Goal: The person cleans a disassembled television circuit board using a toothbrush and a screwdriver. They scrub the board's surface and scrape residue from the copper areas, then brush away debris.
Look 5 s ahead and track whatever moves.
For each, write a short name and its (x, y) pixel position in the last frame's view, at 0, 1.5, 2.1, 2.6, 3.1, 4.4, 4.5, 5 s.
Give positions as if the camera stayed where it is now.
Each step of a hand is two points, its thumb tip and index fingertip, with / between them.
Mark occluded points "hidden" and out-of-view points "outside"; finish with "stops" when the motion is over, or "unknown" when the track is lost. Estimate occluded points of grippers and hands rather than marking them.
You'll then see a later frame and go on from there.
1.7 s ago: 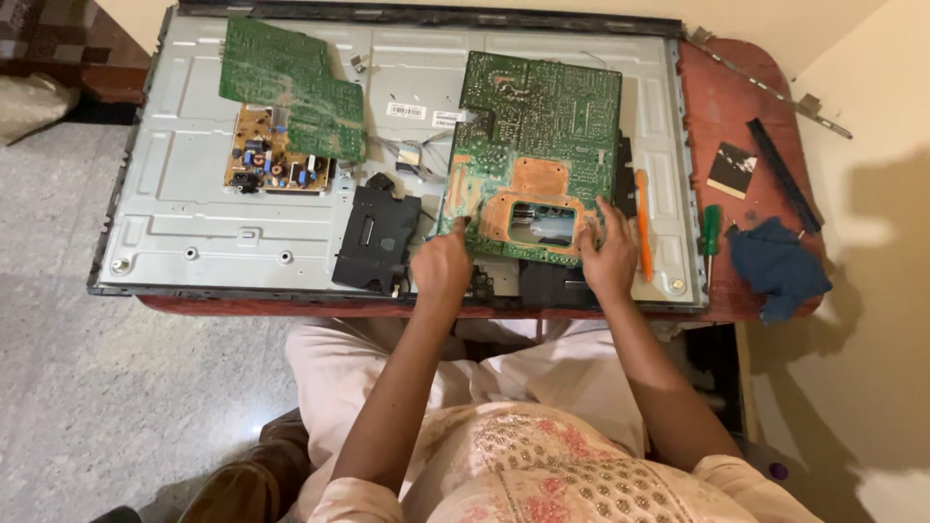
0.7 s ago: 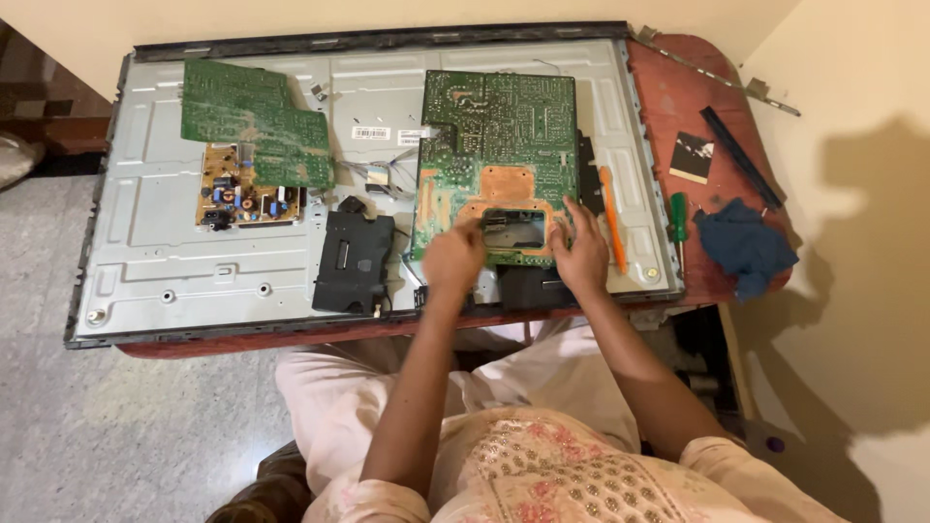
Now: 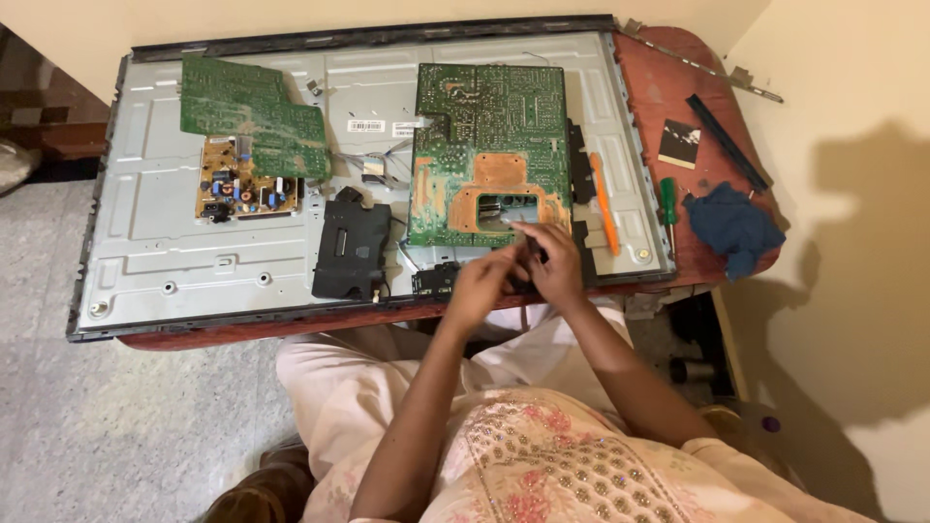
small red and black screwdriver: (532, 248) (543, 173) (547, 170) (556, 166) (554, 163) (544, 166) (535, 174) (532, 176)
left hand: (507, 254)/(519, 255) (459, 293)/(426, 248) (460, 294)/(429, 247) (460, 295)/(429, 248) (458, 294)/(428, 248) (458, 295)/(435, 250) stops
right hand: (525, 245)/(519, 225) (526, 170)/(524, 162) (528, 170)/(528, 164) (535, 154)/(534, 151) (534, 162)/(535, 157) (523, 166)/(523, 163) (514, 173)/(518, 172) (509, 179)/(512, 175)

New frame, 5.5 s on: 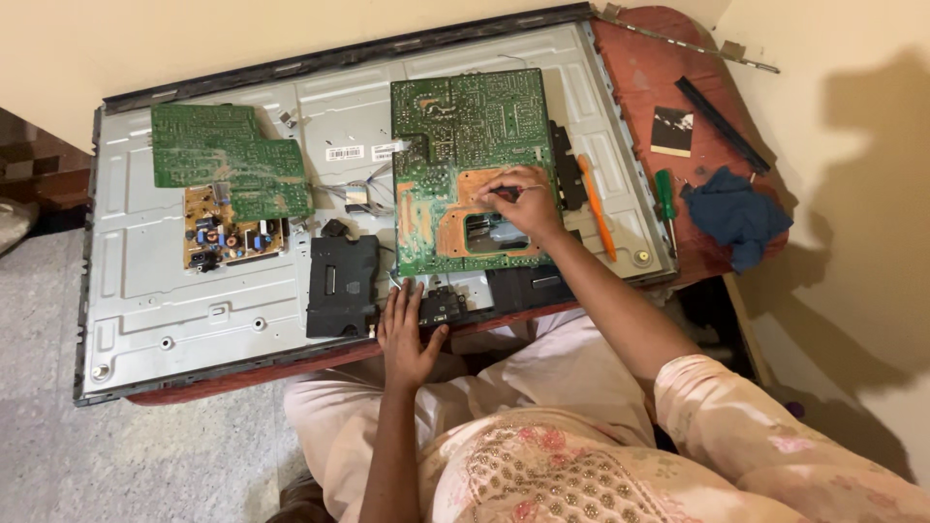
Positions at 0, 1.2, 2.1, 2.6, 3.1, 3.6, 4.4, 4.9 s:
small red and black screwdriver: (509, 190) (512, 180) (517, 193) (520, 187) (479, 174) (489, 185) (484, 191) (483, 181)
left hand: (447, 326)/(418, 285) (446, 327)/(419, 285) (450, 327)/(421, 285) (448, 327)/(421, 286) (450, 331)/(421, 288) (449, 335)/(420, 290) (412, 301)/(411, 276) (407, 301)/(409, 276)
right hand: (482, 199)/(483, 194) (493, 182)/(492, 177) (497, 191)/(497, 185) (500, 184)/(500, 178) (463, 181)/(464, 175) (472, 186)/(469, 181) (464, 194)/(467, 186) (465, 183)/(464, 177)

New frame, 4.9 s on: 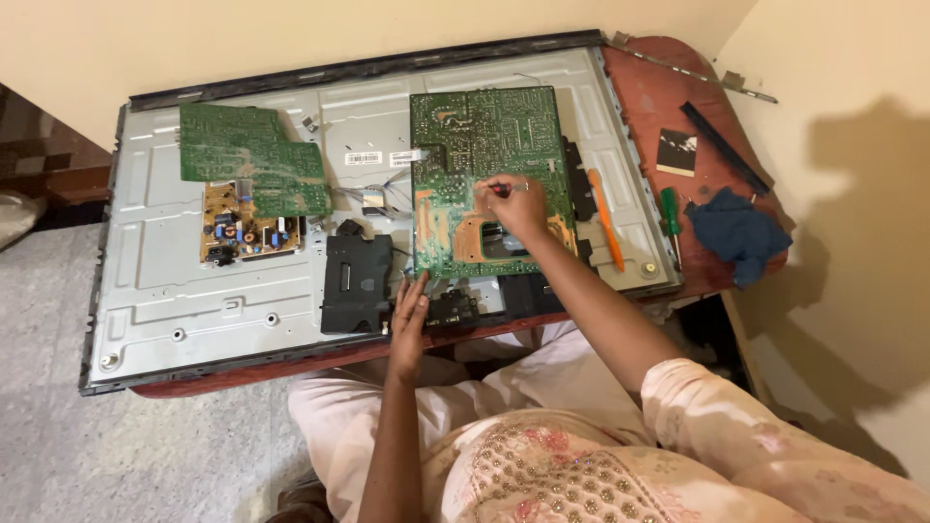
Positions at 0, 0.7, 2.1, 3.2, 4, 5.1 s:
small red and black screwdriver: (501, 189) (513, 205) (504, 192) (512, 193) (512, 190) (513, 199)

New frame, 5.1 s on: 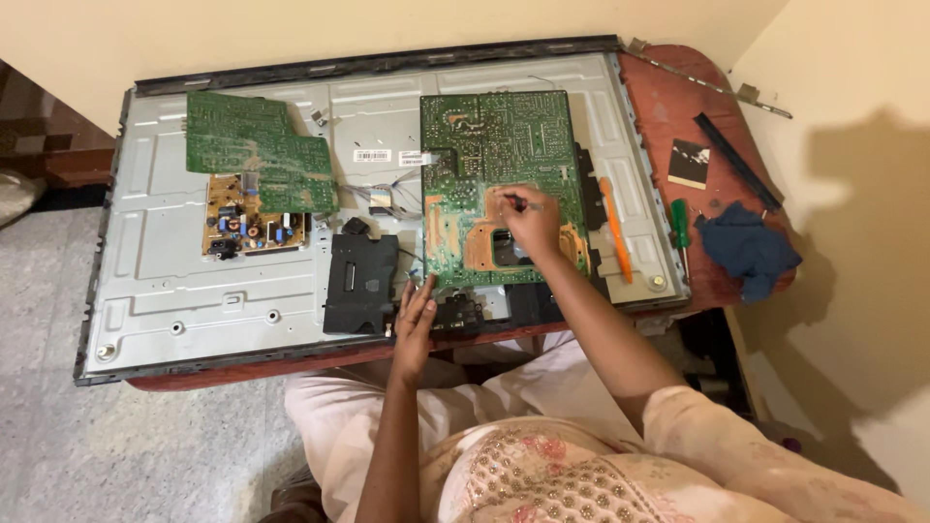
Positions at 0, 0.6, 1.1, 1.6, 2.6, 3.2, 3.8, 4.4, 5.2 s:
small red and black screwdriver: (519, 203) (653, 231) (616, 227) (554, 225) (584, 231) hidden hidden hidden hidden
orange toothbrush: (616, 230) (616, 230) (613, 196) (545, 194) (570, 201) (541, 256) (457, 288) (567, 250) (624, 241)
left hand: (434, 302)/(433, 278) (430, 303)/(431, 277) (434, 299)/(412, 270) (434, 300)/(422, 273) (435, 302)/(429, 276) (439, 299)/(436, 275) (435, 297)/(429, 270) stops
right hand: (500, 199)/(498, 194) (644, 223)/(650, 217) (610, 218)/(621, 202) (544, 220)/(547, 199) (567, 230)/(566, 216) (538, 264)/(528, 251) (488, 307)/(474, 297) (553, 265)/(553, 257) (560, 232)/(546, 214)

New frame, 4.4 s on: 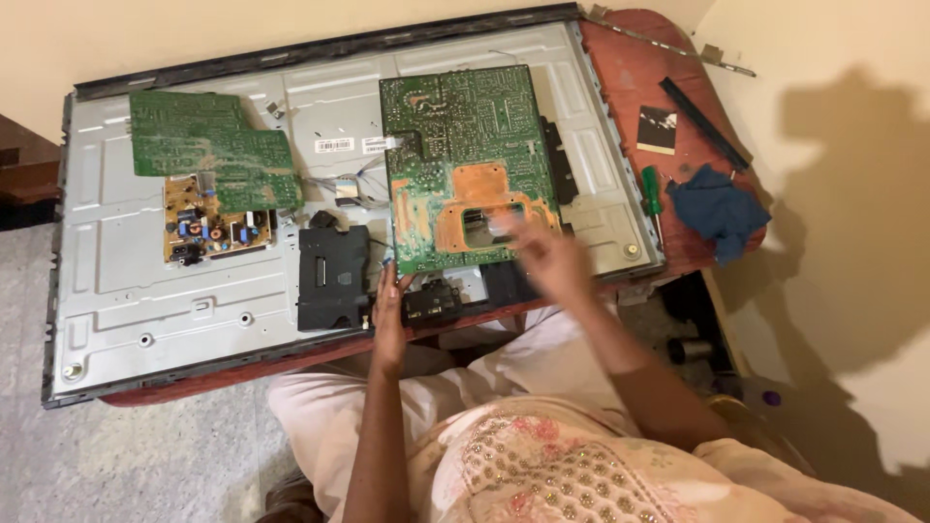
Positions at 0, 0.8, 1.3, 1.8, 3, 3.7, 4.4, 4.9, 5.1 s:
orange toothbrush: (532, 232) (589, 219) stops
left hand: (392, 289)/(389, 264) (394, 288)/(390, 262) (394, 296)/(402, 266) (402, 295)/(407, 269) (414, 296)/(410, 271) stops
right hand: (520, 248)/(519, 240) (524, 215)/(509, 197) (467, 196)/(456, 191) (470, 198)/(455, 192) (491, 211)/(467, 205) (487, 212)/(461, 203) (488, 214)/(466, 203) (486, 224)/(467, 205) (473, 217)/(460, 211)

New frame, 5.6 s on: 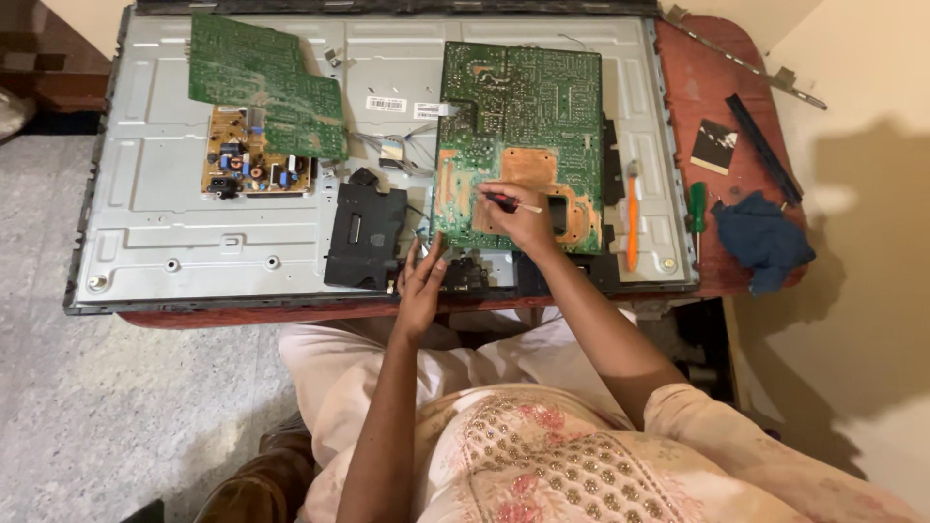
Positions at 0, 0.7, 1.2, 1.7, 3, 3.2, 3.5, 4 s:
small red and black screwdriver: (506, 200) (501, 208) (496, 215) stops
right hand: (483, 201)/(480, 188) (483, 214)/(477, 208) (478, 223)/(471, 217) (474, 229)/(469, 225) (469, 226)/(472, 221) stops

